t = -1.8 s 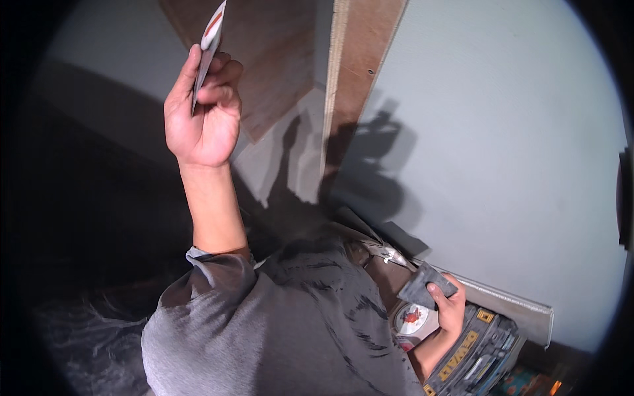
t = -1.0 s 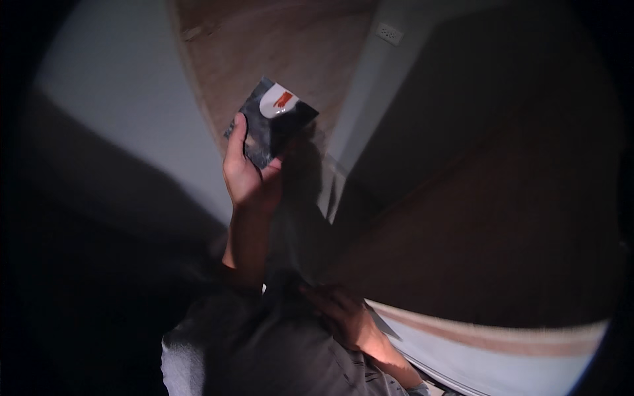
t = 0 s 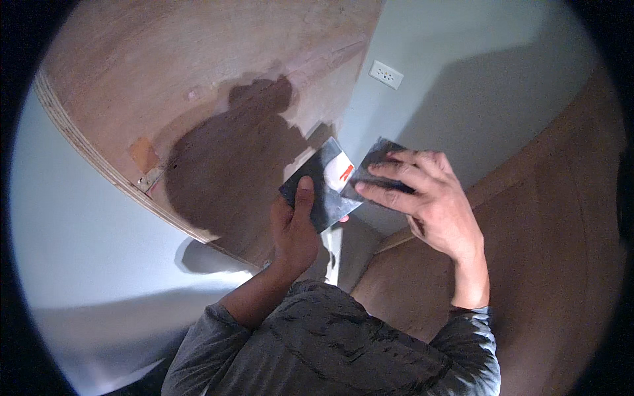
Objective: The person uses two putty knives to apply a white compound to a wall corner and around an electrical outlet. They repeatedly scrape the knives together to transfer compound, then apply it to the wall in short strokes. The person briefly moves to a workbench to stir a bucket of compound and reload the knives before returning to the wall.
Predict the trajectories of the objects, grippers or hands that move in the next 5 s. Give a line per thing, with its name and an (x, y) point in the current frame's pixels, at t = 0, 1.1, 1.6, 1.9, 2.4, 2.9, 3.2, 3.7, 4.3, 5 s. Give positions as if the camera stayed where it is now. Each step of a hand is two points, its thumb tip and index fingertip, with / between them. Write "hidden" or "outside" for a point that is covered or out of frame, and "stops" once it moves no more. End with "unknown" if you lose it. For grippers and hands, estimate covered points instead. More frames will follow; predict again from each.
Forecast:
rectangular metal putty blade: (322, 186) (359, 210) (353, 213) (355, 214) (359, 216) (364, 209) (350, 206) (341, 211) (331, 207) (329, 204)
rectangular metal putty blade: (377, 172) (395, 205) (392, 207) (392, 203) (395, 217) (398, 214) (401, 186) (376, 221) (372, 199) (372, 200)
left hand: (303, 183)/(324, 176) (346, 191)/(364, 195) (344, 196)/(357, 198) (346, 195)/(361, 195) (354, 200)/(367, 201) (342, 191)/(359, 198) (325, 190)/(350, 185) (331, 218)/(350, 201) (307, 191)/(328, 186) (314, 193)/(334, 191)
right hand: (398, 206)/(362, 193) (412, 233)/(380, 214) (404, 236)/(375, 219) (401, 237)/(376, 219) (402, 244)/(379, 222) (402, 230)/(392, 214) (410, 209)/(409, 189) (386, 229)/(394, 197) (377, 217)/(358, 201) (376, 225)/(355, 208)

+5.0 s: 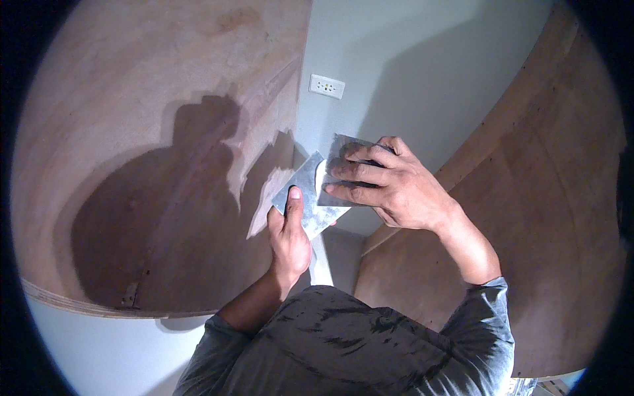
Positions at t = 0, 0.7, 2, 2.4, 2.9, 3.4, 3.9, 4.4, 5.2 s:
rectangular metal putty blade: (310, 196) (322, 194) (318, 189) (325, 239) (309, 210) (307, 204) (313, 212) (319, 212) (344, 201)
rectangular metal putty blade: (352, 172) (363, 176) (378, 214) (367, 206) (347, 198) (370, 183) (358, 192) (361, 191) (382, 196)
left hand: (290, 188)/(310, 182) (306, 187)/(325, 183) (293, 191)/(312, 184) (312, 244)/(322, 226) (283, 200)/(306, 192) (288, 200)/(304, 190) (298, 203)/(313, 195) (306, 200)/(320, 191) (318, 194)/(341, 186)
right hand: (365, 197)/(337, 186) (377, 205)/(352, 189) (390, 222)/(388, 183) (380, 219)/(382, 176) (363, 218)/(332, 207) (382, 204)/(347, 192) (379, 221)/(347, 205) (381, 224)/(351, 205) (390, 211)/(375, 192)

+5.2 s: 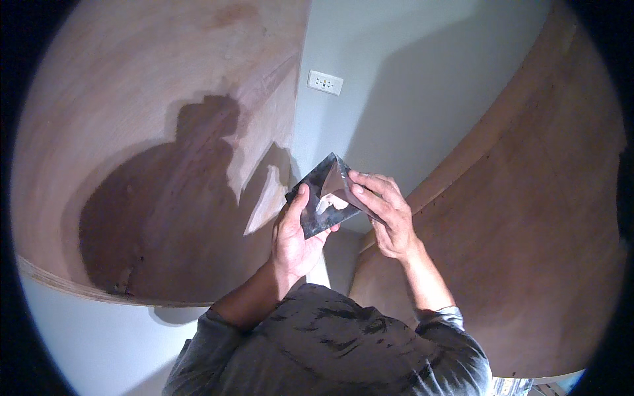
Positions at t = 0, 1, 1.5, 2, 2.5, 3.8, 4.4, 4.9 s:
rectangular metal putty blade: (323, 196) (312, 220) (295, 206) (310, 207) (285, 214) (301, 223) (319, 226) (327, 207)
rectangular metal putty blade: (359, 192) (356, 199) (335, 213) (353, 204) (360, 200) (343, 216) (360, 214) (363, 201)
left hand: (298, 189)/(321, 182) (312, 225)/(319, 203) (274, 195)/(299, 188) (283, 201)/(302, 193) (261, 204)/(277, 199) (284, 216)/(296, 204) (305, 213)/(322, 212) (300, 196)/(321, 195)
right hand: (368, 207)/(349, 189) (371, 194)/(372, 168) (339, 233)/(318, 230) (364, 235)/(365, 197) (378, 196)/(360, 194) (352, 249)/(323, 236) (364, 243)/(339, 231) (373, 222)/(355, 212)

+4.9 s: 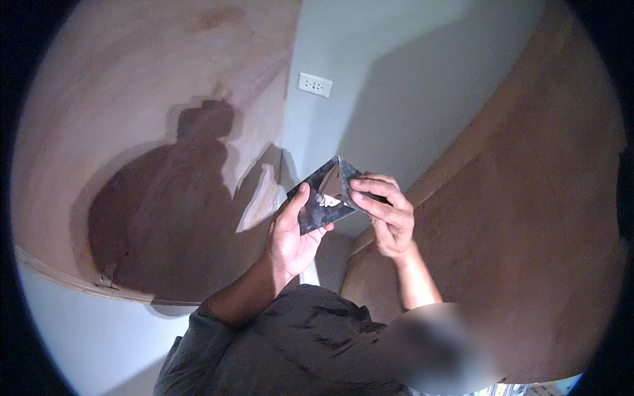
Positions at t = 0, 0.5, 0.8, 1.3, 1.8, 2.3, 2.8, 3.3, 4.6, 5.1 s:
rectangular metal putty blade: (323, 196) (295, 189) (293, 205) (282, 210) (267, 203) (271, 210) (278, 187) (264, 239) (265, 188) (302, 159)
rectangular metal putty blade: (358, 188) (364, 206) (337, 211) (319, 220) (318, 206) (324, 175) (330, 159) (292, 117) (300, 141) (316, 177)
left hand: (298, 186)/(317, 185) (270, 188)/(290, 182) (288, 214)/(297, 198) (265, 200)/(286, 193) (250, 201)/(261, 190) (261, 201)/(268, 196) (267, 176)/(271, 181) (253, 231)/(258, 234) (253, 182)/(254, 183) (291, 176)/(301, 156)
right hand: (368, 209)/(352, 198) (376, 208)/(375, 187) (344, 209)/(347, 183) (324, 238)/(305, 232) (320, 221)/(335, 191) (341, 195)/(316, 178) (342, 168)/(323, 163) (294, 119)/(292, 107) (304, 143)/(298, 133) (328, 171)/(314, 170)

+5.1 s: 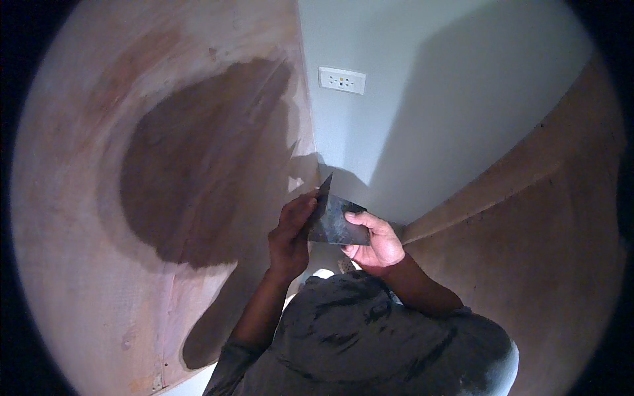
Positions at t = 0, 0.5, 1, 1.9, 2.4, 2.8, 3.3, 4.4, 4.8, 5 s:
rectangular metal putty blade: (321, 201) (305, 237) (294, 268) (276, 258) (305, 195) (318, 195) (319, 204) (289, 261) stops
rectangular metal putty blade: (340, 220) (356, 193) (323, 118) (310, 126) (345, 162) (356, 193) (344, 207) (316, 126) stops
left hand: (307, 220)/(318, 201) (291, 252)/(303, 233) (283, 281)/(291, 264) (276, 271)/(275, 261) (295, 201)/(302, 190) (307, 198)/(314, 187) (309, 219)/(323, 208) (281, 273)/(288, 258) stops
right hand: (354, 213)/(338, 209) (369, 190)/(354, 181) (327, 127)/(326, 109) (312, 138)/(315, 116) (341, 175)/(352, 145) (360, 202)/(337, 181) (356, 209)/(338, 199) (317, 137)/(320, 119) (315, 139)/(320, 119) (315, 142)/(321, 118)

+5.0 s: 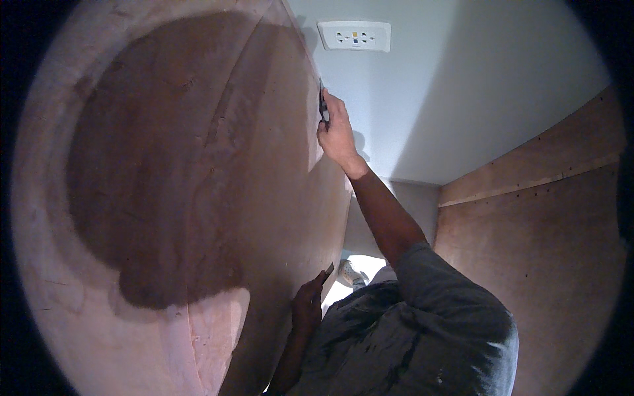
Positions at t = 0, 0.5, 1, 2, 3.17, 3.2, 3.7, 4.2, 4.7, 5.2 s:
rectangular metal putty blade: (327, 273) (320, 276) (324, 266) (323, 247) (325, 239) (329, 238) (330, 288) (324, 299) stops
rectangular metal putty blade: (324, 103) (319, 122) (323, 121) (360, 170) (386, 228) (389, 210) (342, 114) (322, 107) (321, 111) (322, 130)
left hand: (319, 289)/(322, 272) (318, 285)/(317, 268) (325, 275)/(313, 259) (299, 250)/(311, 235) (321, 254)/(340, 247) (319, 253)/(338, 244) (321, 304)/(329, 291) (315, 315)/(321, 302) (319, 317)/(326, 305) (321, 313)/(325, 299)
right hand: (326, 122)/(327, 90) (326, 141)/(323, 113) (318, 111)/(319, 118) (372, 183)/(358, 153) (402, 217)/(379, 205) (404, 209)/(382, 197) (348, 121)/(345, 107) (328, 116)/(326, 100) (323, 128)/(325, 101) (328, 148)/(323, 117)

